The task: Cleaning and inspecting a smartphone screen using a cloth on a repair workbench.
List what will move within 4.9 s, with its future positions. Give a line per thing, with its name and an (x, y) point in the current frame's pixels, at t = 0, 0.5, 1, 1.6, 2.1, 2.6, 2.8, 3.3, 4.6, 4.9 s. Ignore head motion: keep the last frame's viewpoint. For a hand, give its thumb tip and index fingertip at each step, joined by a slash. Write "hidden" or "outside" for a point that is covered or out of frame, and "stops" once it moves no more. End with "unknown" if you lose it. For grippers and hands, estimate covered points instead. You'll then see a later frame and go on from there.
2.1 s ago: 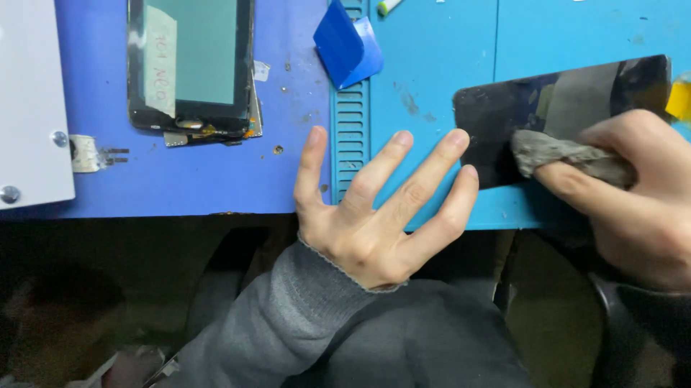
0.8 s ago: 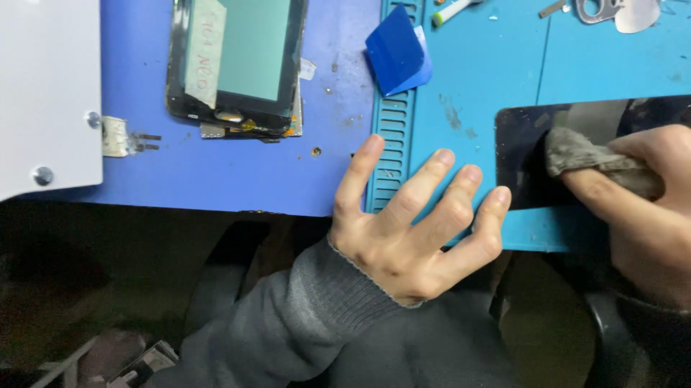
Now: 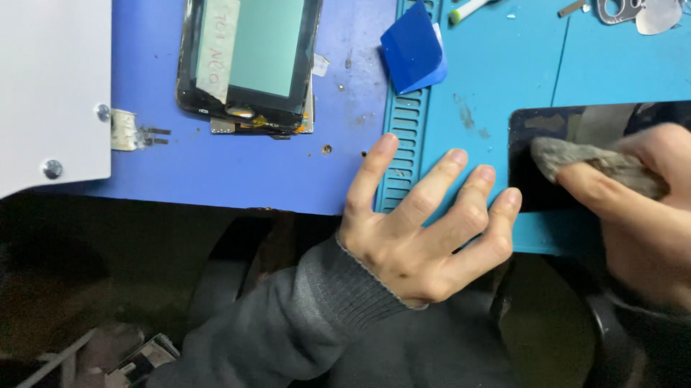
grey cleaning cloth: (588, 162) (591, 156) (589, 156) (571, 155) (554, 148) (567, 161) (563, 146) (556, 143) (564, 140) (578, 158)
black smartphone screen: (613, 155) (605, 158) (626, 158) (626, 161) (616, 160) (618, 167) (615, 168) (624, 164) (621, 161) (611, 160)
left hand: (515, 198)/(506, 206) (517, 198)/(499, 216) (517, 200)/(506, 211) (514, 201)/(502, 215) (507, 203)/(502, 210) (513, 199)/(499, 214) (510, 198)/(501, 209) (509, 201)/(506, 208) (515, 208)/(499, 214) (513, 203)/(489, 224)
right hand: (568, 168)/(598, 179) (592, 174)/(585, 176) (584, 160)/(576, 174) (605, 166)/(547, 169) (579, 155)/(527, 161) (569, 174)/(531, 172) (559, 156)/(521, 156) (552, 158)/(520, 147) (569, 176)/(538, 143) (574, 189)/(552, 167)

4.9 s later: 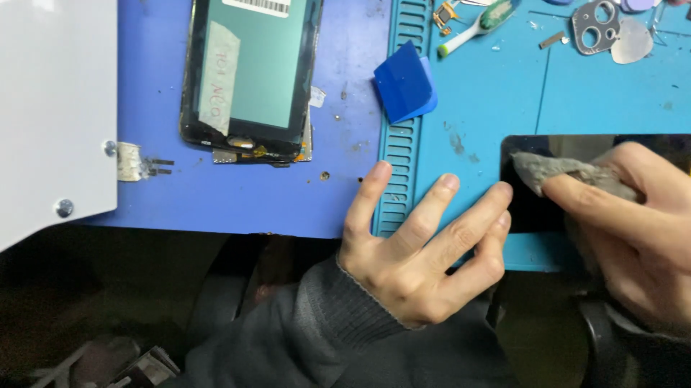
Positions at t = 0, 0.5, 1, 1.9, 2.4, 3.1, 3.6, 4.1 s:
grey cleaning cloth: (570, 174) (566, 174) (564, 181) (561, 159) (646, 161) (601, 161) (591, 158) (596, 191)
black smartphone screen: (599, 182) (602, 184) (606, 184) (615, 184) (618, 186) (637, 182) (660, 185) (654, 188)
left hand: (509, 221)/(487, 241) (507, 222)/(486, 239) (511, 224)/(495, 239) (513, 222)/(500, 231) (513, 214)/(511, 226) (511, 217)/(526, 218) (526, 232)/(537, 220) (506, 247)/(530, 222)
right hand: (568, 203)/(546, 183) (570, 199)/(543, 185) (570, 210)/(541, 191) (571, 185)/(533, 162) (639, 190)/(611, 170) (617, 205)/(587, 157) (615, 205)/(569, 159) (597, 226)/(587, 187)

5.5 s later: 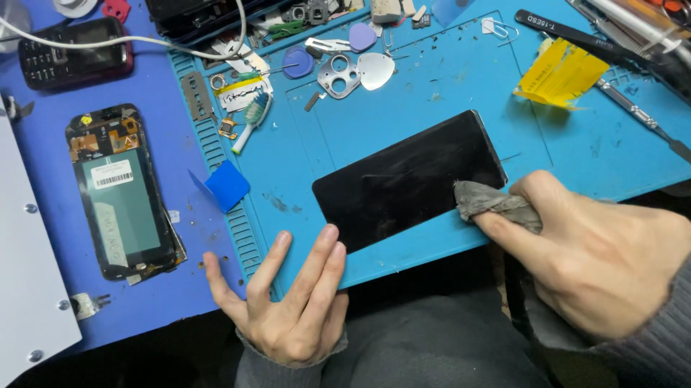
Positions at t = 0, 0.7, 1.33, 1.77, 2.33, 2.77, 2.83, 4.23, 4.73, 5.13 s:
grey cleaning cloth: (497, 204) (541, 178) (544, 177) (532, 168) (523, 180) (517, 186) (517, 190) (505, 168) (511, 174) (501, 151)
left hand: (330, 277)/(345, 249) (340, 280)/(343, 249) (336, 258)/(341, 249) (346, 269)/(347, 249) (344, 278)/(345, 248) (339, 280)/(348, 250) (340, 281)/(347, 250) (330, 279)/(345, 248) stops
right hand: (529, 231)/(487, 209) (545, 201)/(513, 167) (510, 181)/(486, 172) (543, 189)/(500, 147) (538, 220)/(520, 208) (518, 219)/(488, 170) (517, 218)/(489, 171) (509, 191)/(478, 157) (514, 184)/(486, 161) (509, 172)/(478, 150)

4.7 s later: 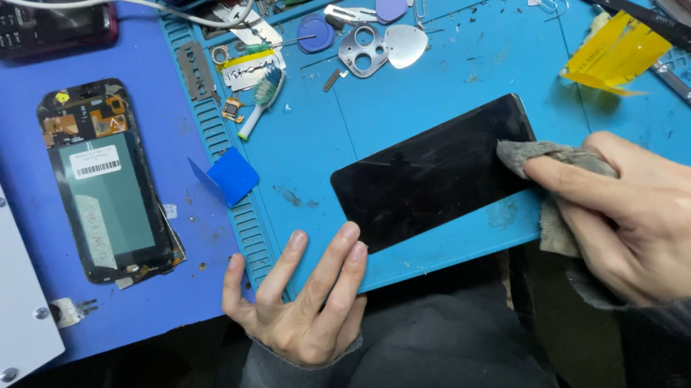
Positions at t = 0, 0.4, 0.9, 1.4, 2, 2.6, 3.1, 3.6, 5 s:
grey cleaning cloth: (555, 164) (543, 138) (530, 129) (529, 136) (536, 150) (532, 126) (583, 172) (658, 177) (545, 190)
black smartphone screen: (434, 172) (433, 172) (431, 172) (434, 174) (437, 174) (436, 183) (440, 183) (449, 181) (441, 175)
left hand: (347, 279)/(365, 246) (349, 283)/(363, 245) (353, 286)/(361, 247) (338, 284)/(363, 249) (370, 289)/(364, 242) (357, 260)/(364, 233) (357, 267)/(358, 234) (356, 279)/(366, 243) (489, 230)/(412, 138)
right hand: (557, 175)/(525, 150) (551, 162)/(515, 137) (542, 170)/(504, 131) (547, 166)/(502, 136) (540, 182)/(511, 140) (531, 168)/(508, 116) (547, 183)/(562, 144) (629, 168)/(618, 147) (549, 171)/(521, 133)

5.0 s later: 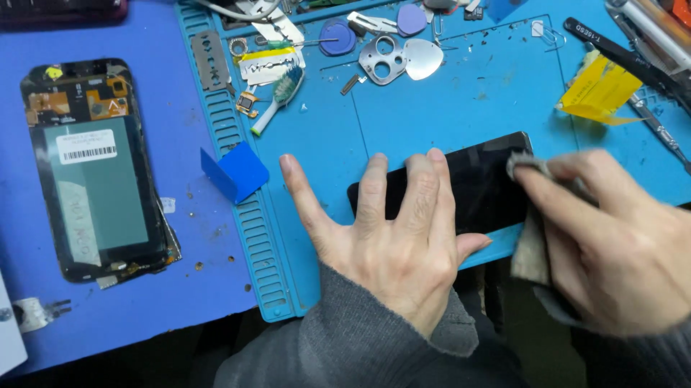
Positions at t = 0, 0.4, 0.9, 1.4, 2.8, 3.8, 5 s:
grey cleaning cloth: (537, 210) (528, 183) (527, 182) (532, 186) (549, 220) (537, 209) (582, 278)
left hand: (486, 244)/(426, 155) (485, 241)/(431, 153) (485, 239)/(433, 150) (486, 238)/(437, 149) (499, 233)/(442, 152) (499, 235)/(443, 154) (485, 237)/(444, 160)
right hand: (540, 192)/(518, 157) (539, 181)/(523, 146) (544, 177)/(522, 147) (545, 172)/(521, 144) (551, 198)/(531, 161) (547, 193)/(525, 152) (601, 276)/(562, 235)

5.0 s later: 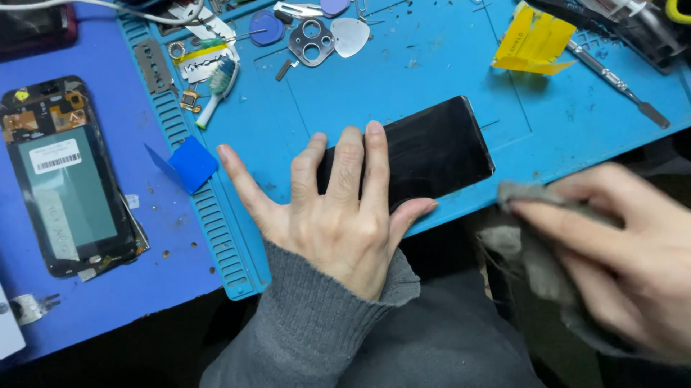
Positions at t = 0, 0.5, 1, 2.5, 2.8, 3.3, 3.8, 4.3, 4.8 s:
grey cleaning cloth: (534, 232) (531, 259) (549, 165) (544, 162) (523, 169) (516, 163) (520, 174) (542, 167) (548, 154)
left hand: (439, 202)/(374, 127) (440, 197)/(378, 132) (426, 193)/(370, 125) (421, 193)/(377, 148) (429, 196)/(377, 152) (420, 192)/(378, 149) (429, 194)/(380, 152) (427, 195)/(382, 150) (428, 194)/(383, 147)
right hand: (553, 228)/(512, 190) (545, 276)/(504, 242) (572, 202)/(529, 195) (553, 194)/(514, 180) (518, 181)/(527, 176) (543, 190)/(509, 176) (550, 197)/(508, 164) (566, 210)/(520, 186) (572, 164)/(516, 161)

